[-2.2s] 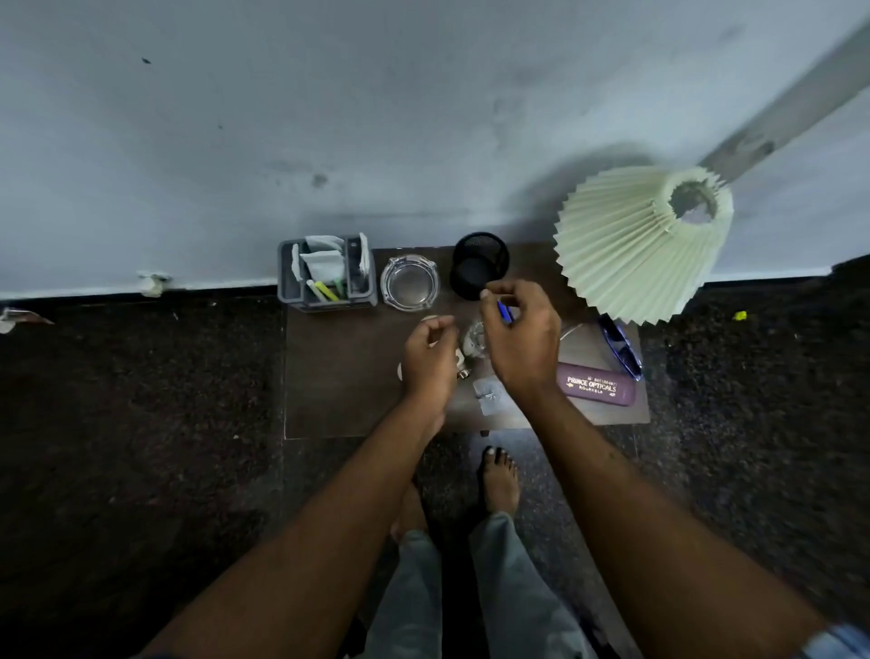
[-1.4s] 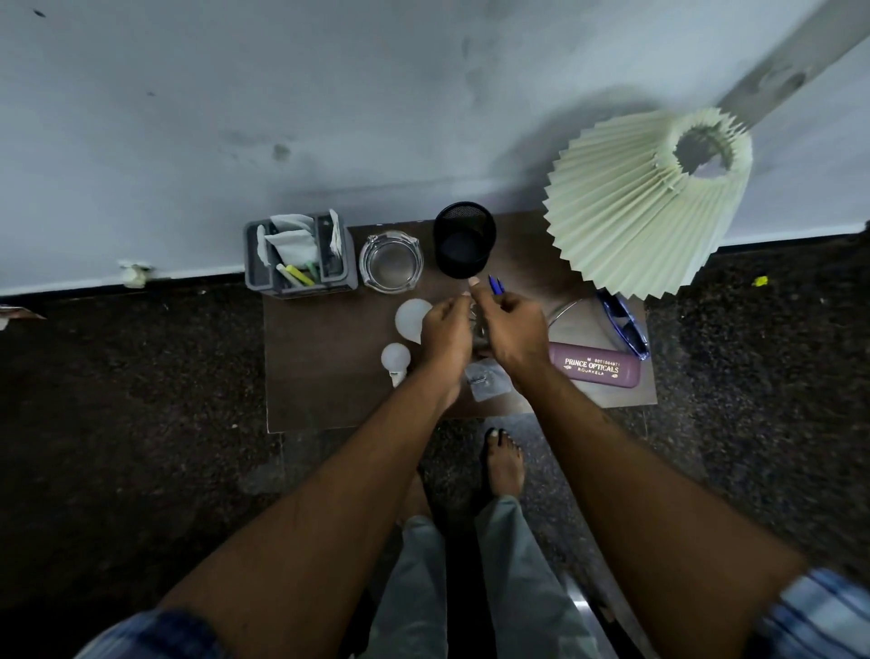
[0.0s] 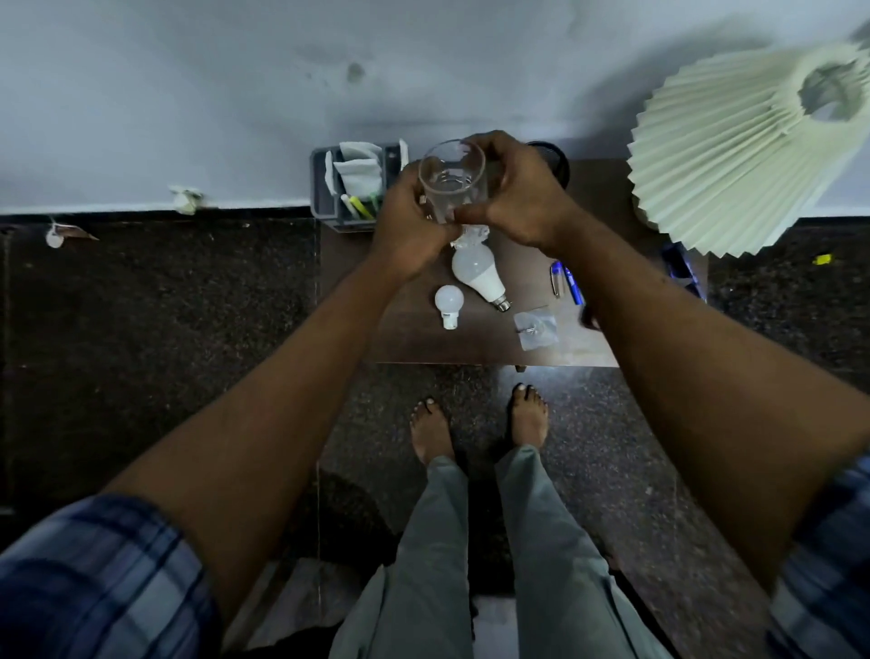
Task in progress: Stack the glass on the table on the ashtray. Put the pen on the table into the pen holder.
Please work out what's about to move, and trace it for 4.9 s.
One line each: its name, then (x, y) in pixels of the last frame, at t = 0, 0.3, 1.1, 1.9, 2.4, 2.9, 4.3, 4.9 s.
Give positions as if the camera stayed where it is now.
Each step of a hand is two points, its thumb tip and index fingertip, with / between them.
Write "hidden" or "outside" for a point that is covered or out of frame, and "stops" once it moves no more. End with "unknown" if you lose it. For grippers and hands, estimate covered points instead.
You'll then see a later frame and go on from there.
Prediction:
thin blue pen: hidden hidden hidden hidden (569, 248) (564, 250) (560, 189) (540, 166)
left hand: (462, 234)/(446, 180) (454, 210)/(437, 162) (450, 211)/(433, 161) (471, 252)/(471, 237) (563, 282)/(563, 279) (562, 273)/(561, 269) (534, 222)/(546, 209) (526, 265)/(530, 253)
right hand: (443, 219)/(463, 156) (447, 214)/(472, 155) (442, 212)/(468, 157) (485, 228)/(499, 209) (589, 266)/(583, 266) (587, 263)/(575, 264) (568, 180)/(572, 173) (553, 173)/(557, 169)

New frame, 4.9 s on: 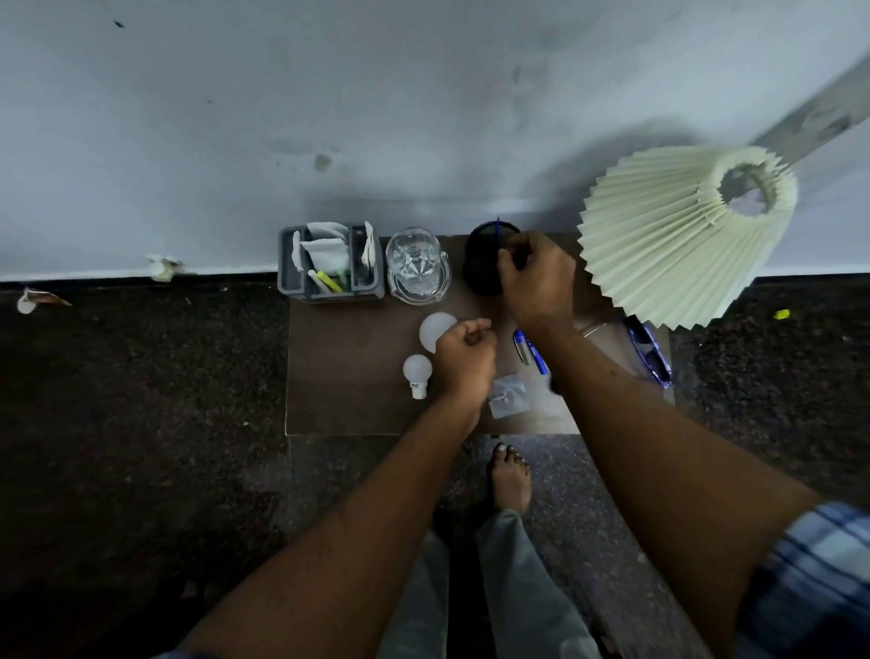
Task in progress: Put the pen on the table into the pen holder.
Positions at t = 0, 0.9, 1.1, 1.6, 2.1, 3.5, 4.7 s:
blue ballpoint pen: (536, 353) (520, 318) (521, 315) (532, 333) (519, 348) (510, 247) (495, 234)
blue and clear pen cap: (519, 347) hidden hidden (514, 333) (488, 330) (499, 192) (495, 218)
left hand: (488, 337)/(491, 325) (515, 339)/(520, 348) (516, 334)/(514, 343) (514, 338)/(516, 340) (497, 337)/(486, 324) (499, 204)/(497, 192) (476, 242)/(482, 223)
right hand: (508, 251)/(512, 246) (526, 328)/(526, 329) (529, 329)/(527, 330) (522, 326)/(535, 338) (528, 356)/(521, 359) (514, 225)/(495, 225) (502, 245)/(505, 241)

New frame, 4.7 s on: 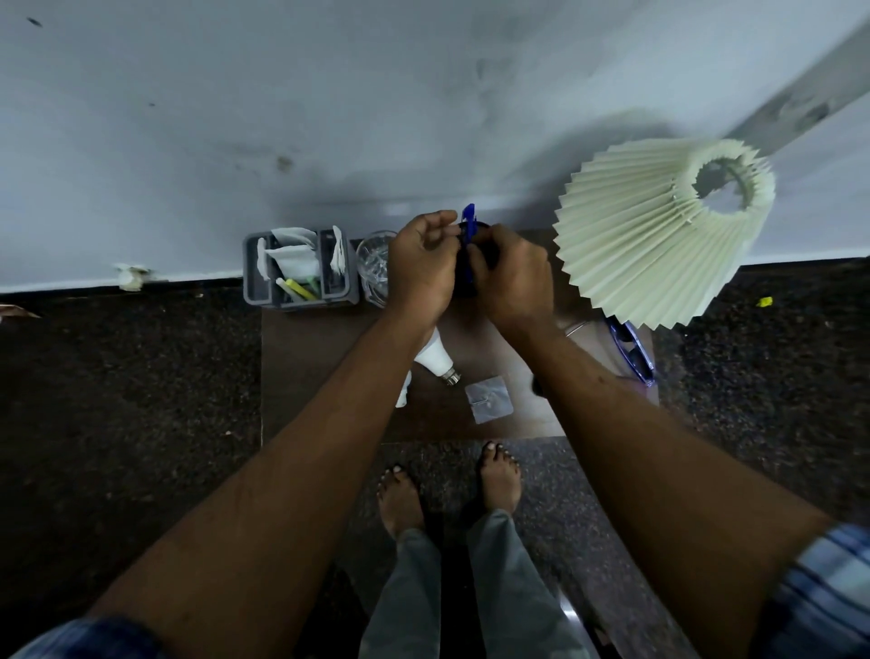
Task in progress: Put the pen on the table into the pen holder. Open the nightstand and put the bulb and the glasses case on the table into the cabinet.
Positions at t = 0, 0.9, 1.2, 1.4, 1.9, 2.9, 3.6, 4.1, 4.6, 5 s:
dark brown cabinet door: hidden (361, 433) (361, 433) (361, 433) (365, 431) (367, 523) (314, 539) (314, 545) (309, 560) (297, 554)
dark brown cabinet door: hidden (555, 430) (555, 430) (555, 430) (555, 430) (564, 524) (597, 497) (617, 480) (621, 489) (632, 476)
left hand: (448, 244)/(454, 224) (441, 502)/(451, 502) (436, 499)/(443, 491) (432, 460)/(426, 453) (431, 430)/(445, 437) (415, 539)/(425, 558) (328, 617)/(310, 596) (319, 628)/(304, 608) (326, 638)/(296, 623) (357, 590)/(353, 575)
right hand: (476, 246)/(479, 241) (472, 496)/(470, 499) (492, 494)/(489, 507) (475, 457)/(480, 458) (483, 433)/(472, 443) (514, 554)/(523, 584) unknown

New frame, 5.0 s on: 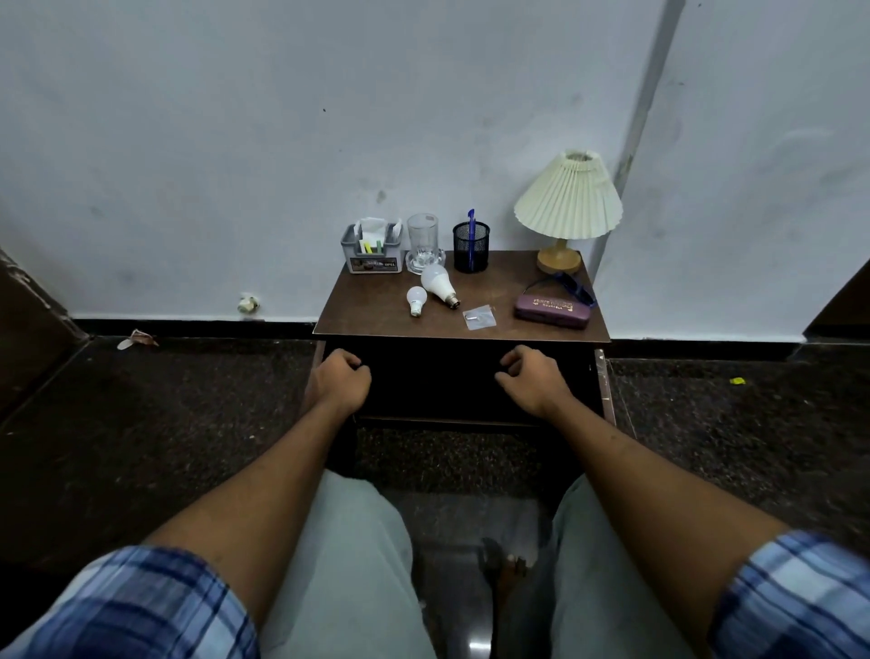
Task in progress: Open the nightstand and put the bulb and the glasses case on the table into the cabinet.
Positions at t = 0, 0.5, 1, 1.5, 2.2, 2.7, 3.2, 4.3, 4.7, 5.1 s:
small white light bulb: (416, 299) (416, 299) (416, 299) (398, 331) (387, 358) hidden hidden hidden hidden hidden
left hand: (363, 369)/(362, 366) (396, 308)/(393, 301) (416, 295)/(413, 290) (395, 328)/(389, 323) (383, 361)/(384, 360) (369, 365)/(374, 360) (363, 361)/(368, 358) (423, 297)/(423, 293) (432, 279)/(415, 278) (425, 277)/(413, 272)
right hand: (498, 376)/(505, 367) (418, 324)/(428, 322) (414, 303)/(420, 315) (405, 340)/(409, 340) (388, 365)/(397, 367) unknown

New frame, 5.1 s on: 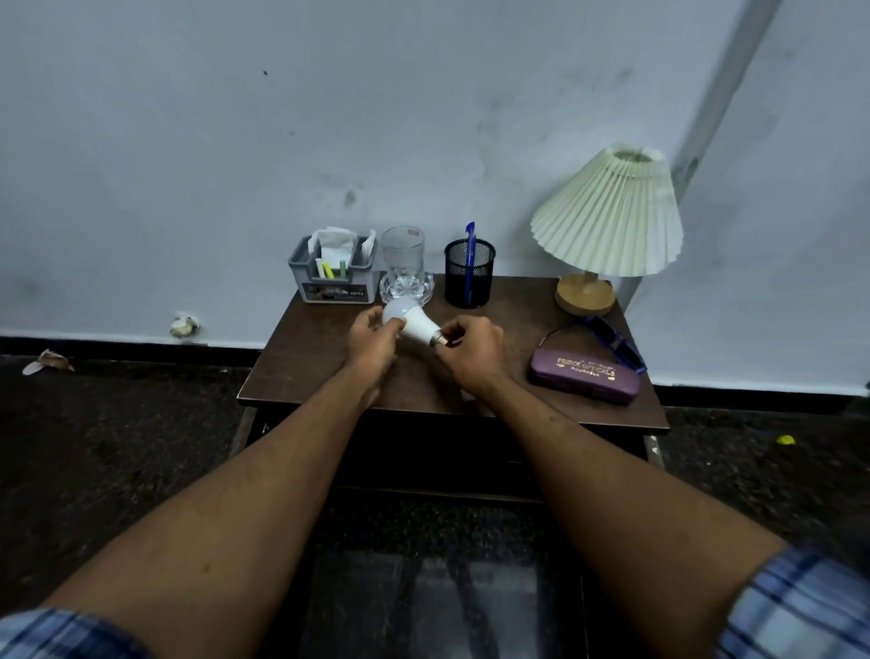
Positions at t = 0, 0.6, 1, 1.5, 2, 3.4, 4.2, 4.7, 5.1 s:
large white light bulb: (412, 322) (395, 329) (389, 374) (391, 445) (387, 456) hidden hidden (371, 417) (371, 417)
left hand: (401, 320)/(386, 310) (378, 324)/(363, 319) (371, 368)/(357, 364) (370, 443)/(364, 437) (364, 456)/(361, 445) (359, 437)/(360, 427) (392, 466)/(388, 449) (437, 428)/(443, 416) (474, 395)/(459, 378)
right hand: (435, 347)/(439, 338) (437, 338)/(437, 326) (439, 376)/(445, 366) (428, 450)/(435, 438) (416, 473)/(422, 458) (388, 435)/(390, 435) (404, 458)/(410, 460) (485, 408)/(490, 404) (478, 387)/(502, 372)

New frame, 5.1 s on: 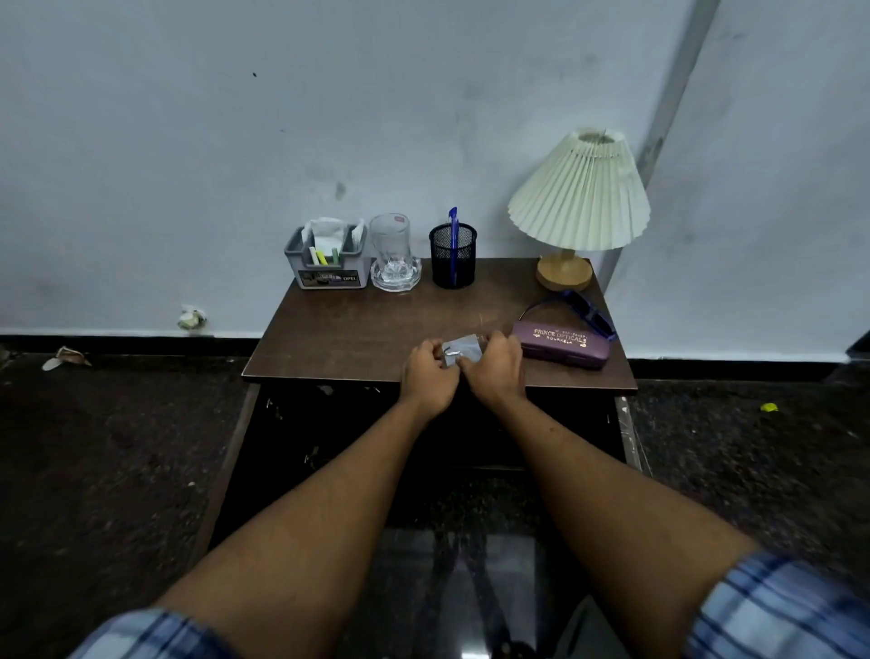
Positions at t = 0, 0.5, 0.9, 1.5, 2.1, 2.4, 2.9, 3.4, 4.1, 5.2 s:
clear square adhesive hook: (462, 349) (458, 343) (451, 351) (429, 421) (430, 437) (435, 417) hidden hidden hidden hidden
left hand: (458, 364)/(445, 349) (458, 358)/(443, 345) (446, 377)/(437, 357) (413, 411)/(421, 418) (414, 426)/(422, 429) (419, 416)/(423, 415) (404, 413)/(406, 414) (409, 407)/(413, 410) (443, 383)/(454, 376) (504, 350)/(511, 350)
right hand: (461, 356)/(485, 343) (453, 354)/(473, 334) (459, 362)/(463, 351) (445, 421)/(440, 409) (447, 446)/(447, 442) (448, 417)/(449, 418) (448, 408)/(453, 405) (441, 404)/(448, 406) (478, 388)/(478, 389) (599, 318)/(602, 324)

